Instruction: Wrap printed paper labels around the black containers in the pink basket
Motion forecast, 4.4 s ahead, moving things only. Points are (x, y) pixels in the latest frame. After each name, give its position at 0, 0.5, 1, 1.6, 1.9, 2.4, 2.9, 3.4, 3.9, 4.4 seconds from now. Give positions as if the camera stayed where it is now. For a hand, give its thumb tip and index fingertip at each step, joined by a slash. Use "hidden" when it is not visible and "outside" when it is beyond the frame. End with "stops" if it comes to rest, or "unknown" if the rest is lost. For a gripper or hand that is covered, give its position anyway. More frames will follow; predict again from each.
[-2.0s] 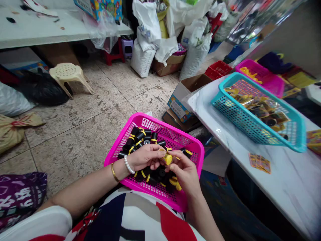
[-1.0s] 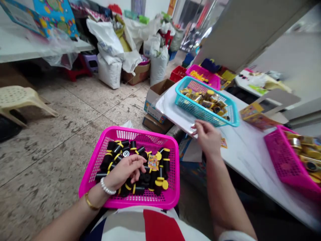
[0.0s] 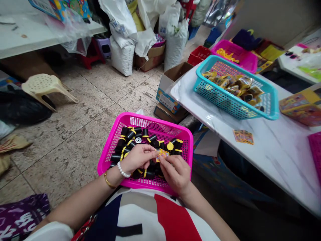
black container with yellow cap: hidden hidden hidden (177, 145) (177, 144) (179, 145) (165, 149) (163, 150) (154, 151) (154, 150)
yellow printed label: (162, 155) (161, 155) (162, 155) (159, 155) (158, 155) (153, 146) (153, 148) (154, 147) (149, 150) (150, 149)
left hand: (160, 151)/(156, 157) (154, 145)/(153, 148) (157, 150)/(156, 151) (158, 152)/(156, 154) (158, 151)/(155, 153) (153, 144)/(152, 146) (154, 145)/(153, 145) (153, 142)/(151, 139) (158, 150)/(159, 146) (155, 147)/(155, 150)
right hand: (163, 165)/(157, 161) (168, 150)/(167, 160) (169, 152)/(169, 161) (163, 154)/(162, 161) (174, 147)/(169, 142) (179, 149)/(178, 141) (165, 153)/(167, 145) (162, 154)/(165, 145) (161, 156)/(158, 145) (160, 157)/(161, 146)

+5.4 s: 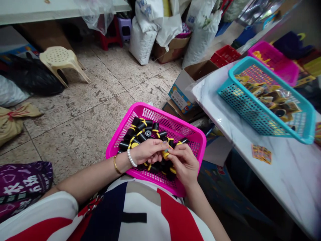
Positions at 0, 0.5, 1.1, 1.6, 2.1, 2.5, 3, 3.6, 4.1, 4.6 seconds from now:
black container with yellow cap: (166, 153) (166, 148) (172, 153) (193, 139) hidden hidden hidden hidden hidden hidden
yellow printed label: (166, 150) (164, 145) (170, 152) (191, 137) hidden hidden hidden hidden hidden hidden
yellow printed label: hidden hidden hidden (174, 152) (174, 152) (173, 148) (175, 153) (170, 158) (171, 155) (171, 154)
left hand: (170, 144)/(165, 152) (170, 146)/(167, 146) (171, 146)/(168, 152) (170, 147)/(170, 147) (167, 143)/(165, 143) (168, 143)/(167, 144) (173, 153)/(169, 156) (170, 145)/(166, 148) (171, 150)/(171, 150) (169, 148)/(167, 150)
right hand: (169, 154)/(169, 152) (169, 151)/(171, 147) (171, 158)/(171, 147) (198, 146)/(198, 143) (192, 146)/(190, 145) (171, 157)/(170, 153) (173, 159)/(171, 158) (178, 151)/(175, 162) (178, 154)/(176, 164) (177, 154)/(176, 164)

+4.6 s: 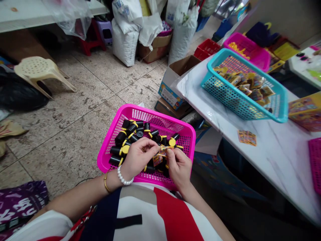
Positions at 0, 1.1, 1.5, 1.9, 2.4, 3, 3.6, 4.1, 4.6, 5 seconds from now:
black container with yellow cap: hidden hidden (170, 144) (177, 142) (169, 151) (167, 152) (167, 151) (168, 152) (166, 147) (168, 144)
yellow printed label: (161, 153) (163, 150) (161, 151) (162, 149) (159, 146) (158, 147) (158, 146) (158, 148) (158, 144) (162, 140)
left hand: (160, 147)/(158, 149) (160, 151)/(160, 149) (158, 146)/(156, 149) (158, 145)/(152, 149) (159, 144)/(157, 145) (158, 143)/(156, 145) (157, 141)/(156, 146) (158, 141)/(158, 145) (158, 142)/(156, 144) (160, 137)/(158, 140)
right hand: (169, 151)/(169, 161) (163, 154)/(163, 161) (170, 149)/(166, 142) (180, 146)/(180, 139) (173, 151)/(171, 147) (168, 156)/(169, 148) (167, 156)/(170, 148) (169, 154)/(172, 149) (169, 154)/(171, 147) (171, 153)/(173, 147)

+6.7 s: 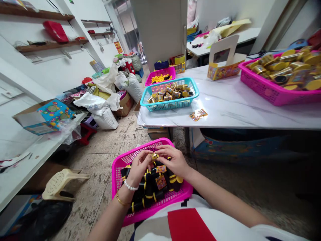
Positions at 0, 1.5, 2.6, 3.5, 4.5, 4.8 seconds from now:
black container with yellow cap: (154, 157) (143, 160) (119, 153) hidden hidden hidden
yellow printed label: (153, 157) (142, 160) (117, 152) hidden hidden hidden
left hand: (153, 154)/(154, 154) (143, 156)/(144, 154) (107, 146)/(121, 155) (154, 182)/(158, 179) (146, 176)/(148, 175) (146, 174)/(148, 175)
right hand: (159, 157)/(156, 154) (144, 152)/(144, 154) (123, 152)/(121, 148) (162, 104)/(161, 105) (158, 165)/(159, 163) (157, 163)/(160, 163)

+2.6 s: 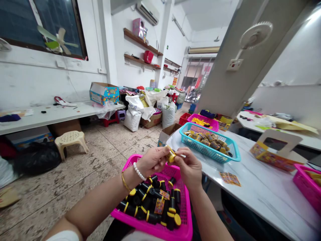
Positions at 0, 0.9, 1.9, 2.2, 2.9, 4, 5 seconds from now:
yellow printed label: (167, 197) (167, 197) (165, 193) (166, 192) (164, 197) (172, 186) (166, 187)
yellow printed label: hidden hidden hidden hidden (163, 212) (170, 219) (170, 219)
left hand: (169, 146)/(168, 158) (165, 203)/(164, 205) (159, 191)/(157, 193) (160, 190)/(157, 193) (164, 195)/(163, 193) (164, 181)/(163, 187) (167, 185)/(165, 188)
right hand: (175, 158)/(176, 154) (210, 145)/(207, 145) (166, 192)/(166, 191) (165, 189)/(168, 191) (167, 199)/(168, 211) (175, 183)/(174, 193) (170, 188)/(166, 193)

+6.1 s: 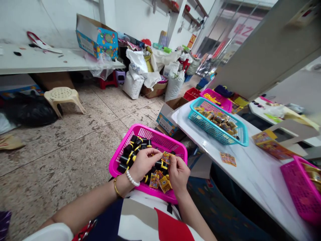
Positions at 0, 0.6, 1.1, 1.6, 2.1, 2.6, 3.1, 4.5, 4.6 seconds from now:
black container with yellow cap: hidden hidden hidden (155, 162) (168, 151) (171, 159) (167, 157) (166, 156) (165, 158)
yellow printed label: (166, 158) (162, 154) (157, 151) (150, 143) (154, 147) (155, 152) (156, 153) stops
left hand: (164, 154)/(162, 156) (164, 155)/(162, 155) (159, 150)/(157, 150) (147, 140)/(149, 139) (152, 146)/(152, 146) (155, 149)/(154, 150) stops
right hand: (172, 157)/(169, 163) (166, 157)/(163, 161) (163, 150)/(159, 155) (153, 164)/(152, 157) (170, 146)/(165, 142) (179, 146)/(167, 151) (173, 158)/(166, 149) (171, 155)/(165, 152) (169, 156)/(164, 151)

